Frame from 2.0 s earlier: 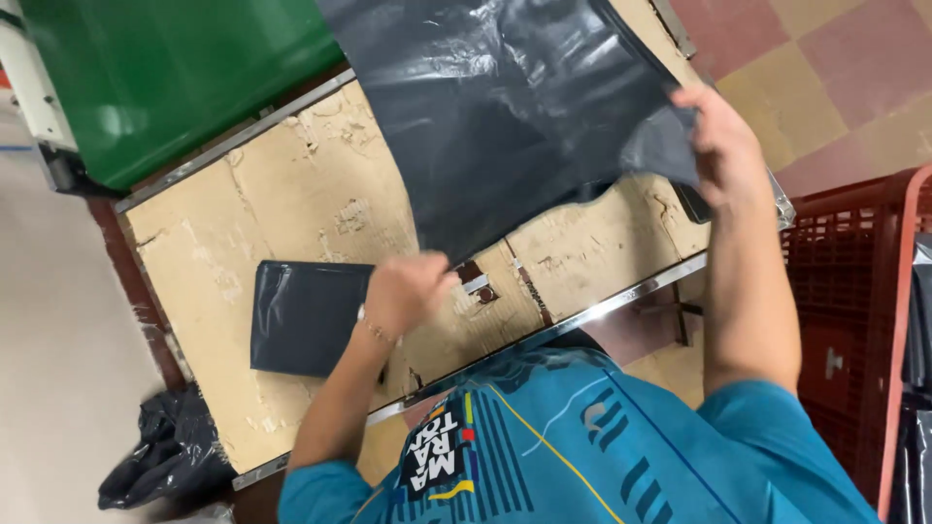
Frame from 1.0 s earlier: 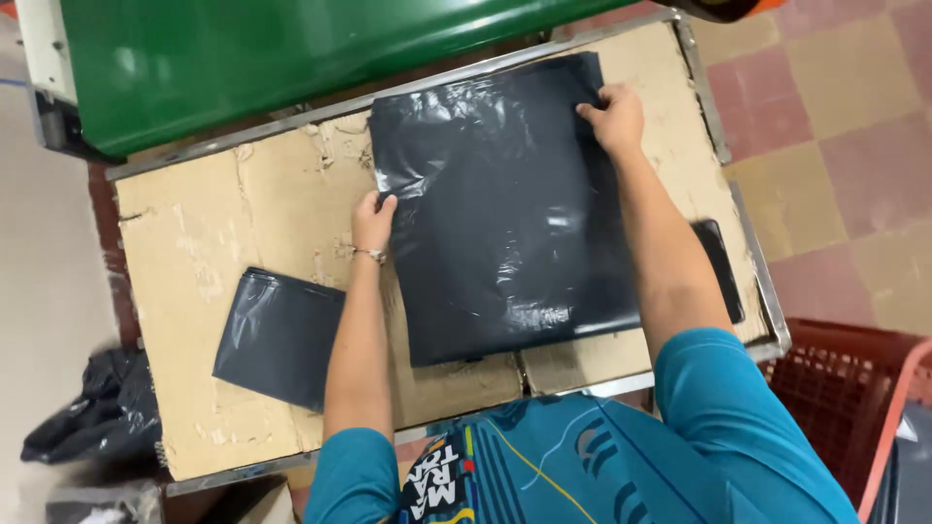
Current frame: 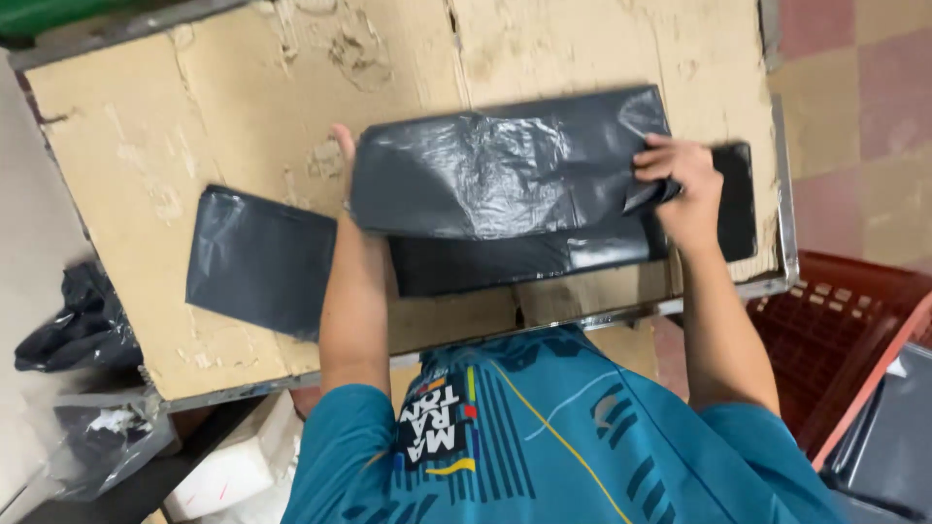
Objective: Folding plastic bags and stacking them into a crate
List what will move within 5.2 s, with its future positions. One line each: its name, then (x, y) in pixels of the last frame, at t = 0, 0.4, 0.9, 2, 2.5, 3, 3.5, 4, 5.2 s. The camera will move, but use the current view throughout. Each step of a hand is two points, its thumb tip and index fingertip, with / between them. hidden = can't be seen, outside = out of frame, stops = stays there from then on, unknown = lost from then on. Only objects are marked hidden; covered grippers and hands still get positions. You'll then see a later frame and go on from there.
dark gray plastic bag: (517, 186) (513, 209) (513, 206) (602, 268) (251, 296) (260, 281) (341, 394) outside outside
left hand: (344, 140)/(402, 136) (397, 177)/(381, 161) (463, 297)/(456, 293) (575, 239)/(570, 221) (222, 265)/(177, 271) (226, 236)/(203, 232) (299, 393)/(284, 373) (865, 433)/(871, 408) outside
right hand: (629, 168)/(635, 175) (638, 245)/(618, 239) (485, 307)/(483, 253) (618, 289)/(619, 282) (346, 281)/(351, 251) (333, 262)/(345, 230) (379, 406)/(363, 345) outside outside

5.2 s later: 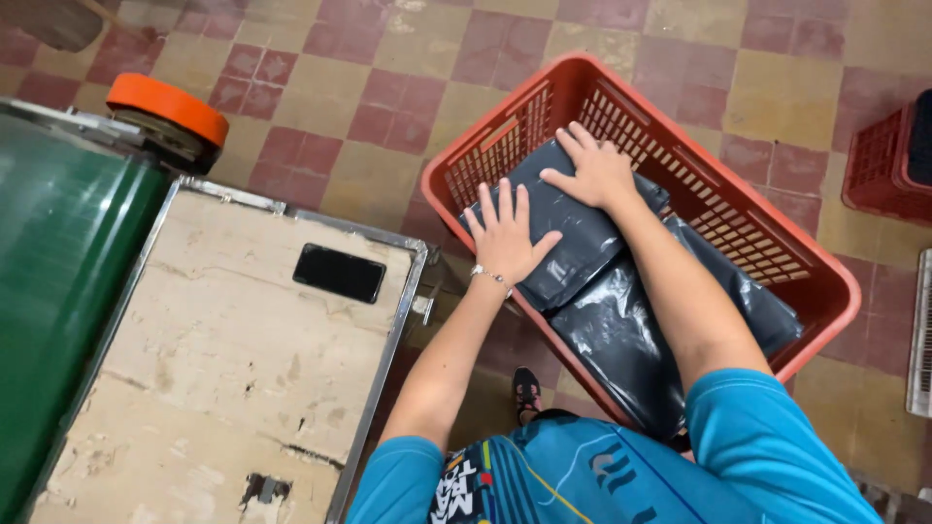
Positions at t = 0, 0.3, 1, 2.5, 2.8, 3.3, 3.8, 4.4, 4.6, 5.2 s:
dark gray plastic bag: (565, 226) (538, 229) (446, 339) hidden hidden hidden hidden hidden hidden hidden
left hand: (560, 237)/(521, 190) (503, 321)/(480, 275) outside outside outside outside outside outside outside outside
right hand: (541, 172)/(559, 133) (542, 162)/(556, 126) (247, 428)/(230, 408) (183, 415)/(178, 408) (134, 384)/(140, 373) (79, 348)/(106, 352) outside/(231, 518) outside (158, 505)/(168, 491) (180, 468)/(178, 461)

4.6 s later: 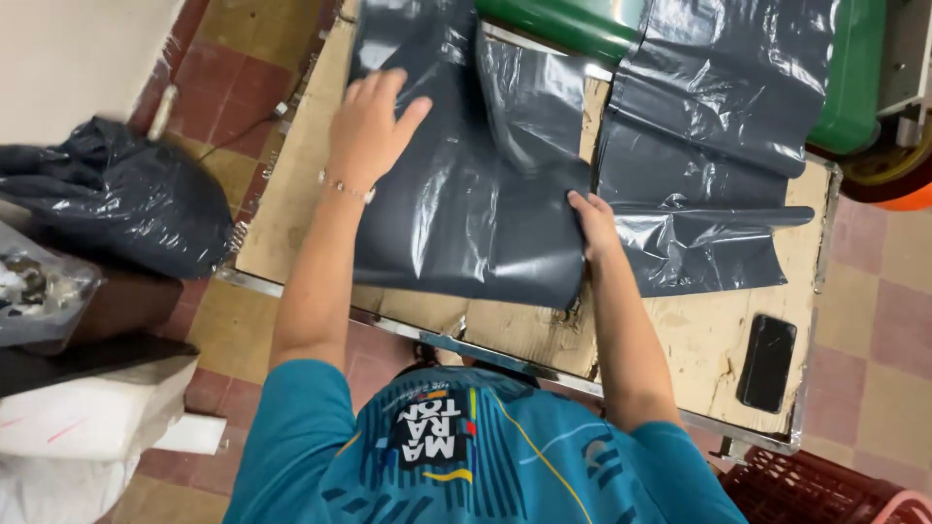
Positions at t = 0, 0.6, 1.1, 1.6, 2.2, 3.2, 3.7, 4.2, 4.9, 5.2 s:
dark gray plastic bag: (466, 167) (470, 159) (474, 146) (472, 137) (467, 208) (503, 255) (526, 254) (516, 213) (498, 210) (498, 210)
dark gray plastic bag: (711, 146) (711, 146) (711, 146) (711, 146) (711, 146) (711, 146) (711, 146) (691, 190) (730, 180) (796, 255)
left hand: (425, 115)/(401, 89) (349, 253)/(340, 262) (497, 199)/(492, 159) (489, 164)/(486, 143) (373, 135)/(362, 139) (469, 285)/(458, 287) (472, 221)/(449, 202) (541, 235)/(560, 193) (636, 176)/(629, 165) (662, 267)/(645, 272)
right hand: (563, 195)/(566, 197) (562, 187)/(565, 182) (568, 125)/(591, 113) (559, 64)/(570, 63) (568, 256)/(554, 246) (461, 335)/(457, 314) (548, 311)/(538, 308) (775, 237)/(808, 227) (805, 238)/(815, 218) (856, 320)/(866, 304)

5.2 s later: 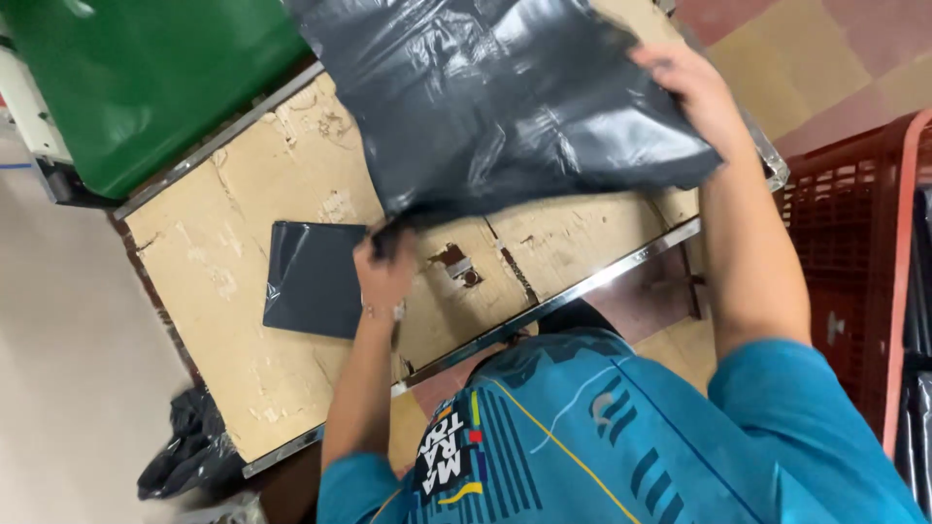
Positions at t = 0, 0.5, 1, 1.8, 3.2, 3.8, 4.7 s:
dark gray plastic bag: (502, 102) (500, 235) (467, 138) (468, 134) (564, 207) (592, 178) (348, 292)
left hand: (407, 237)/(410, 247) (382, 375)/(399, 371) (346, 130)/(343, 131) (368, 142)/(407, 138) (541, 201)/(536, 220) (535, 157)/(513, 159) (289, 276)/(270, 284)
right hand: (639, 72)/(630, 49) (779, 170)/(791, 142) (508, 15)/(529, 18) (497, 15)/outside (561, 285)/(552, 282) (635, 222)/(609, 229) (396, 314)/(396, 299)

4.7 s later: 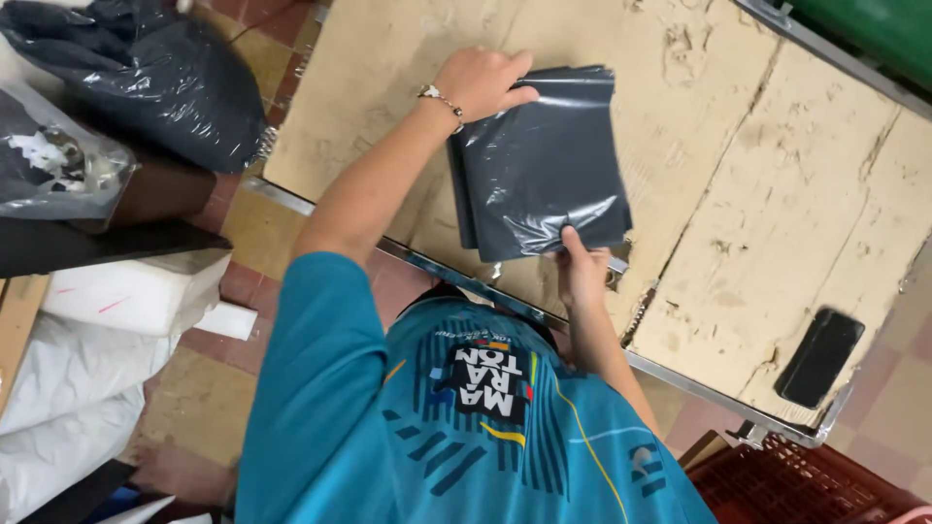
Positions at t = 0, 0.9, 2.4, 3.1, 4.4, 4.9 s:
dark gray plastic bag: (545, 163) (630, 253) outside outside hidden hidden
left hand: (538, 94)/(513, 75) (616, 231)/(652, 220) outside outside (504, 202)/(479, 210) (503, 169)/(479, 178)
right hand: (568, 230)/(575, 218) (630, 292)/(715, 251) outside outside (638, 247)/(668, 235) (635, 251)/(664, 238)

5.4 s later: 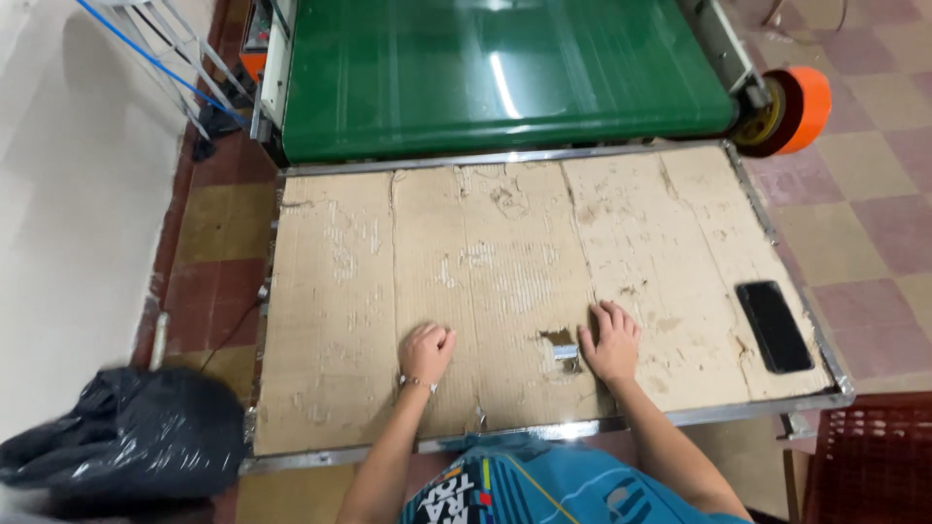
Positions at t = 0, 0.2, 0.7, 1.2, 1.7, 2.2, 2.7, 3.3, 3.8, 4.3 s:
dark gray plastic bag: hidden hidden hidden (401, 18) (402, 108) (407, 235) (432, 264) (432, 228) (428, 251) (422, 264)
dark gray plastic bag: hidden hidden hidden (568, 3) (592, 85) (619, 197) stops
left hand: (454, 332)/(438, 348) (457, 328)/(441, 344) (467, 250)/(462, 251) (419, 158)/(424, 168) (377, 188)/(382, 204) (375, 358)/(347, 349) (393, 251)/(363, 265) (355, 335)/(336, 345) (361, 363)/(338, 362) (452, 285)/(440, 265)
right hand: (579, 327)/(591, 306) (580, 325)/(591, 304) (584, 242)/(590, 228) (590, 144)/(581, 146) (597, 171)/(594, 181) (509, 287)/(508, 254) (562, 314)/(562, 303) (535, 289)/(542, 297) (546, 321)/(557, 311) (478, 196)/(487, 159)

